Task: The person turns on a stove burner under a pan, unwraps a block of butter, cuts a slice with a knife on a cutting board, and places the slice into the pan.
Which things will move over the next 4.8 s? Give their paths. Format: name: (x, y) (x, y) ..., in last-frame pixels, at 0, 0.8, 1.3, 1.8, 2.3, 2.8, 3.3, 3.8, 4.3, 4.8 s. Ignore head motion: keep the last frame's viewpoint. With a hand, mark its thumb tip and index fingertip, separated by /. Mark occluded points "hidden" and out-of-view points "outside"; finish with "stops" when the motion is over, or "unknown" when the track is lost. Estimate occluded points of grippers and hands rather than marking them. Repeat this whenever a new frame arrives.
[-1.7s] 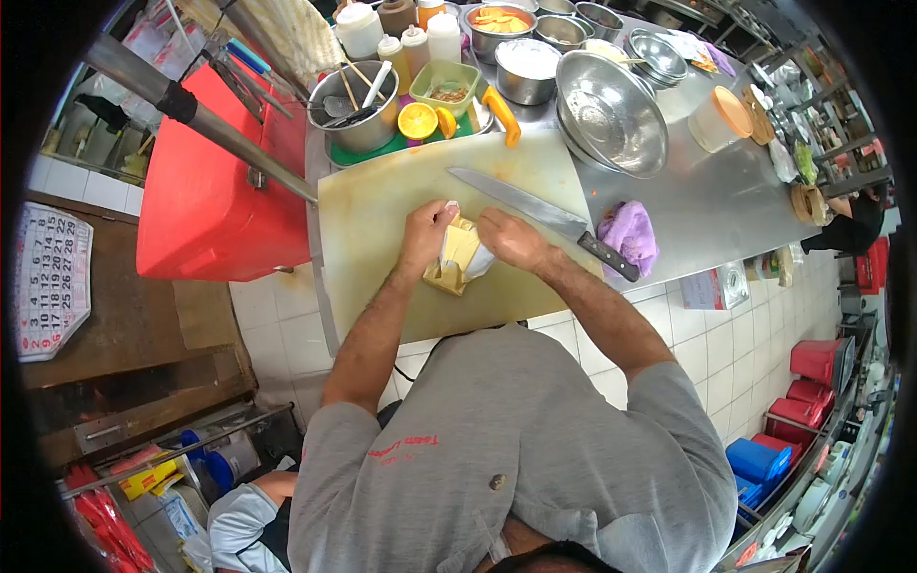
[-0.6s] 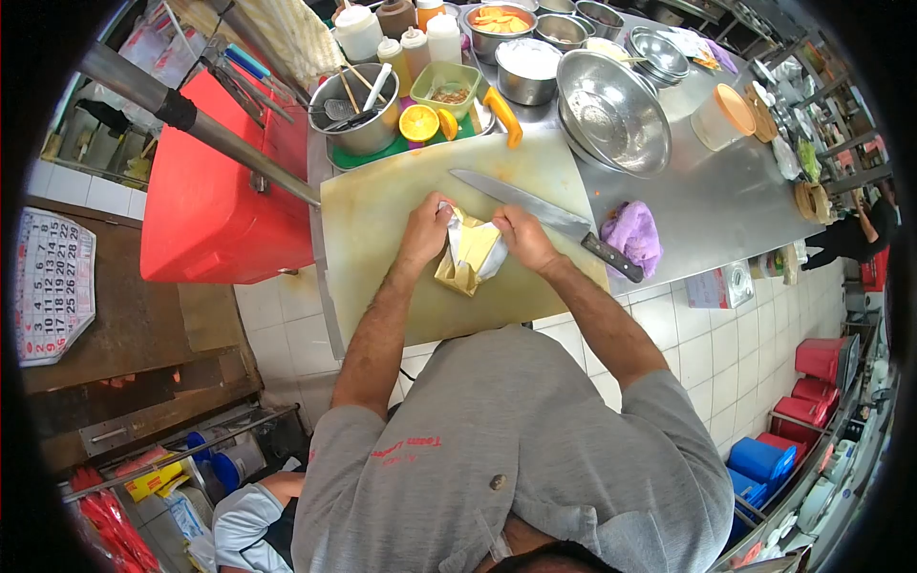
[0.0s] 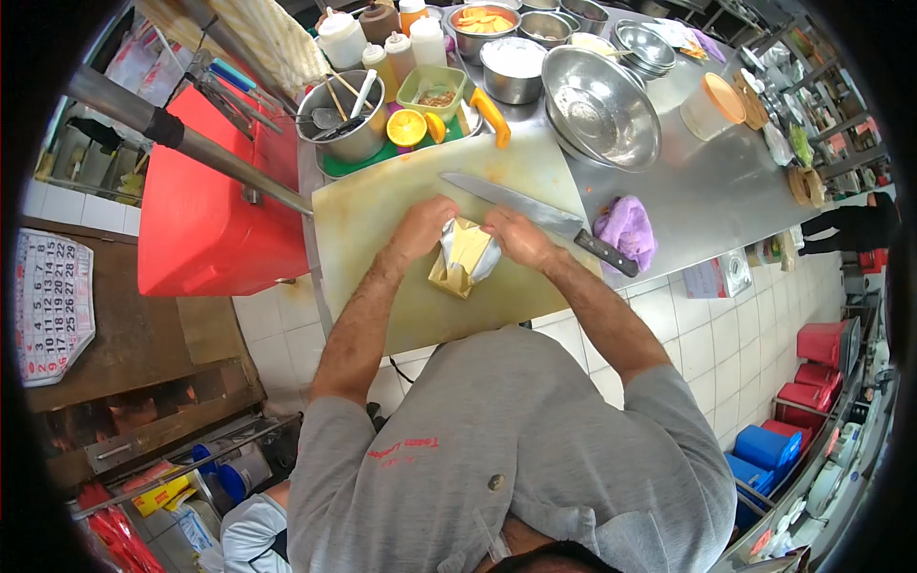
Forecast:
butter block in gold foil wrapper: (464, 255) (469, 250) (472, 248) (478, 254) (485, 255) (482, 259) (484, 261) (490, 260) (497, 264) (499, 276)
left hand: (452, 218)/(456, 216) (467, 212)/(466, 213) (458, 213)/(450, 206) (458, 213)/(453, 214) (467, 211)/(467, 213) (450, 210)/(454, 215) (458, 208)/(464, 216) (469, 210)/(472, 206) (477, 215)/(479, 204) (475, 229)/(478, 222)
right hand: (486, 230)/(489, 226) (500, 228)/(496, 222) (493, 222)/(501, 221) (500, 224)/(507, 224) (512, 233)/(516, 241) (512, 236)/(514, 248) (516, 238)/(520, 257) (510, 249)/(515, 256) (494, 266)/(501, 221) (503, 284)/(494, 241)

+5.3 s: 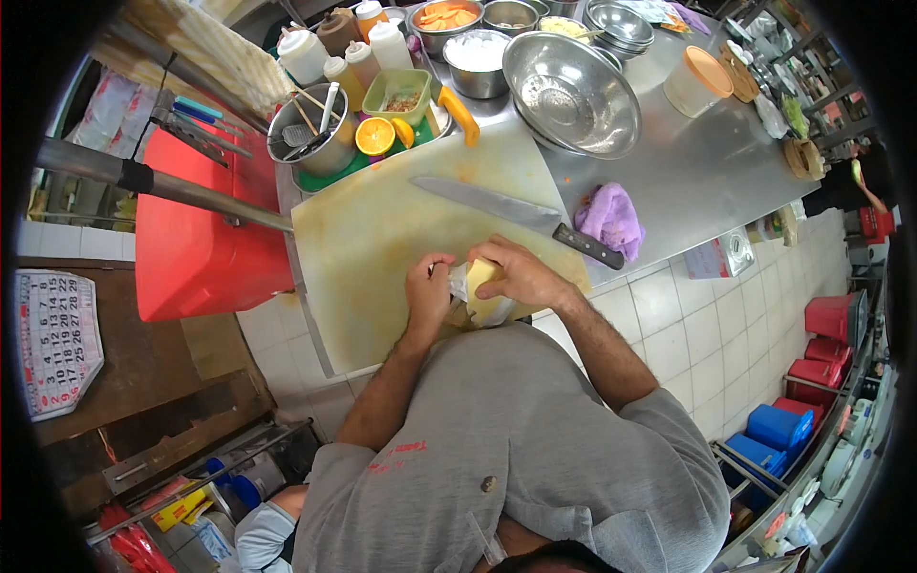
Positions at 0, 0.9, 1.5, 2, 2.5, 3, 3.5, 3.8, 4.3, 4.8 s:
butter block in gold foil wrapper: (480, 286) (477, 257) (481, 250) (489, 252) (490, 253) (490, 253) (489, 251) (488, 251) (488, 249) (482, 253)
large knife with black handle: (523, 213) (523, 213) (523, 213) (519, 234) (517, 262) (514, 260) (498, 237) (495, 236) (495, 221) (528, 201)
left hand: (439, 264)/(446, 256) (466, 260)/(448, 230) (470, 249)/(459, 223) (494, 269)/(486, 231) (496, 267)/(488, 230) (495, 266)/(489, 230) (493, 264)/(487, 228) (492, 265)/(487, 227) (493, 266)/(485, 224) (486, 276)/(459, 217)
right hand: (482, 296)/(471, 261) (528, 262)/(525, 241) (525, 272)/(526, 258) (557, 290)/(557, 262) (549, 329)/(546, 292) (550, 330)/(540, 292) (531, 304)/(520, 269) (527, 295)/(515, 262) (529, 285)/(523, 250) (558, 258)/(550, 228)

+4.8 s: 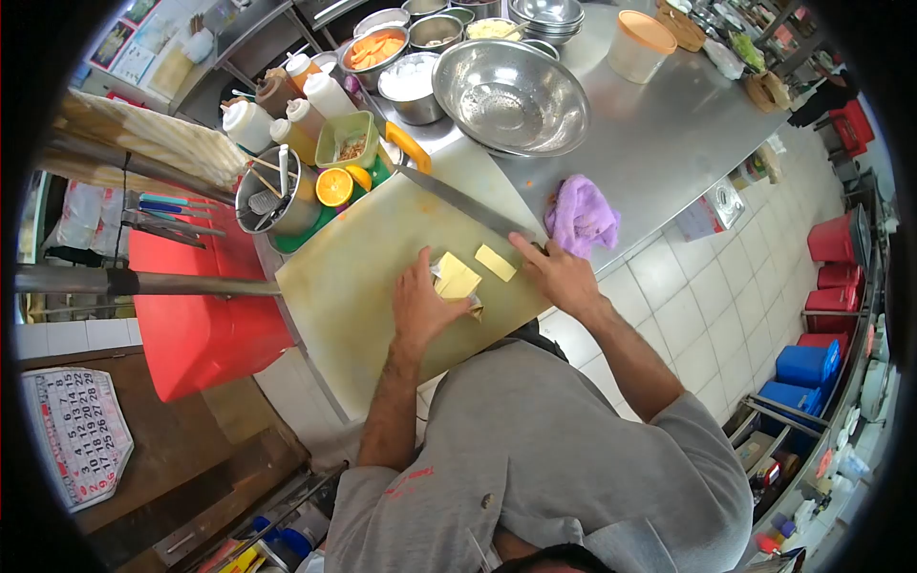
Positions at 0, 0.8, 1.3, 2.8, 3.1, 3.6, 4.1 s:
butter block in gold foil wrapper: (456, 281) (434, 309) (433, 318) (429, 305) (428, 300) (436, 313) (447, 323)
left hand: (465, 302)/(426, 251) (393, 308)/(380, 292) (390, 308)/(376, 287) (396, 286)/(405, 277) (388, 288)/(393, 274) (406, 289)/(402, 291) (426, 288)/(417, 272)
right hand: (531, 268)/(516, 240) (469, 319)/(457, 294) (452, 315)/(454, 310) (429, 307)/(425, 278) (432, 294)/(432, 262) (441, 299)/(430, 291) (441, 301)/(434, 287)

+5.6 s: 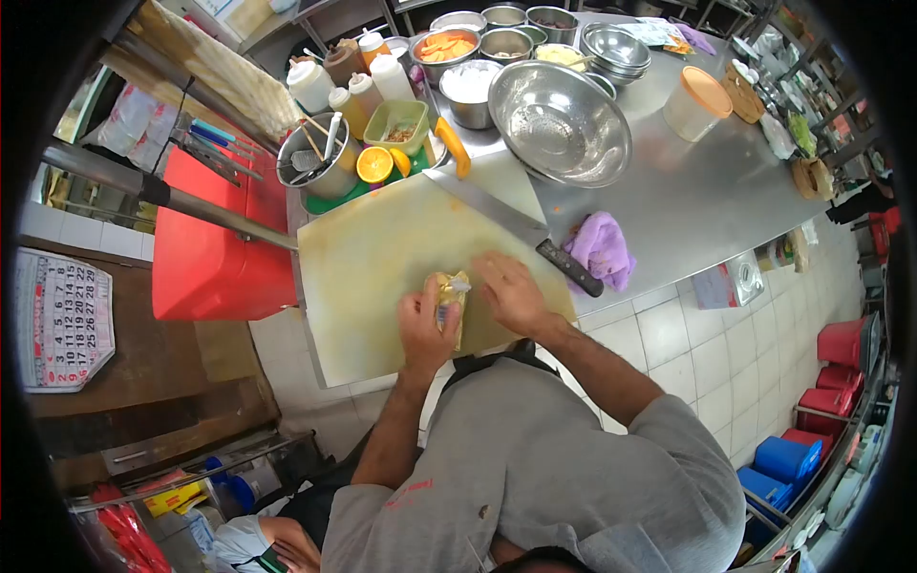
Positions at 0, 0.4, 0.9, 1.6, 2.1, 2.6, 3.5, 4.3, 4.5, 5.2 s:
butter block in gold foil wrapper: (450, 304) (447, 284) (438, 297) stops
slice of butter: hidden hidden (421, 292) (189, 360) (134, 293) (130, 259) (165, 136) (236, 65) (258, 45) outside
left hand: (456, 307)/(438, 280) (470, 300)/(463, 276) (402, 346)/(386, 320) (247, 429)/(246, 424) (181, 383)/(181, 381) (148, 329)/(149, 326) (159, 186)/(162, 182) (226, 89)/(233, 85) (244, 62)/(253, 60) outside
right hand: (479, 299)/(471, 268) (501, 280)/(492, 251) (433, 289)/(423, 267) (189, 355)/(191, 349) (132, 289)/(137, 288) (127, 256)/(132, 253) (162, 134)/(167, 131) (228, 59)/(235, 57) (252, 40)/(256, 40) outside

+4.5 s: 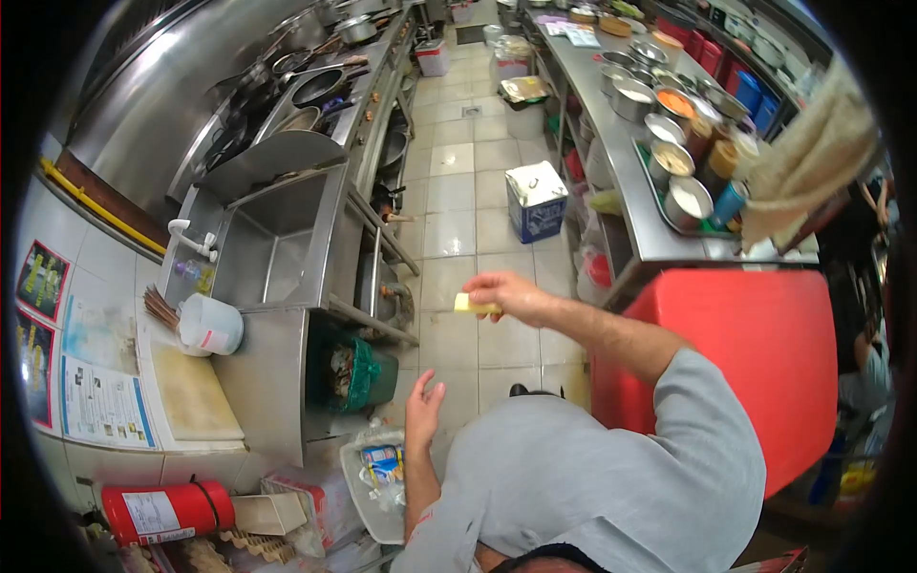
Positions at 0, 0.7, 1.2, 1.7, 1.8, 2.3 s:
slice of butter: (476, 304) (426, 166) (430, 95) (329, 48) (317, 59) (331, 86)
left hand: (439, 385)/(431, 372) (411, 151)/(418, 149) (419, 84)/(420, 82) (326, 48)/(322, 47) (313, 58)/(311, 57) (312, 82)/(304, 86)
right hand: (471, 297)/(464, 297) (419, 148)/(421, 152) (457, 61)/(453, 65) (478, 7)/(474, 10) (482, 37)/(479, 39) (474, 57)/(475, 60)

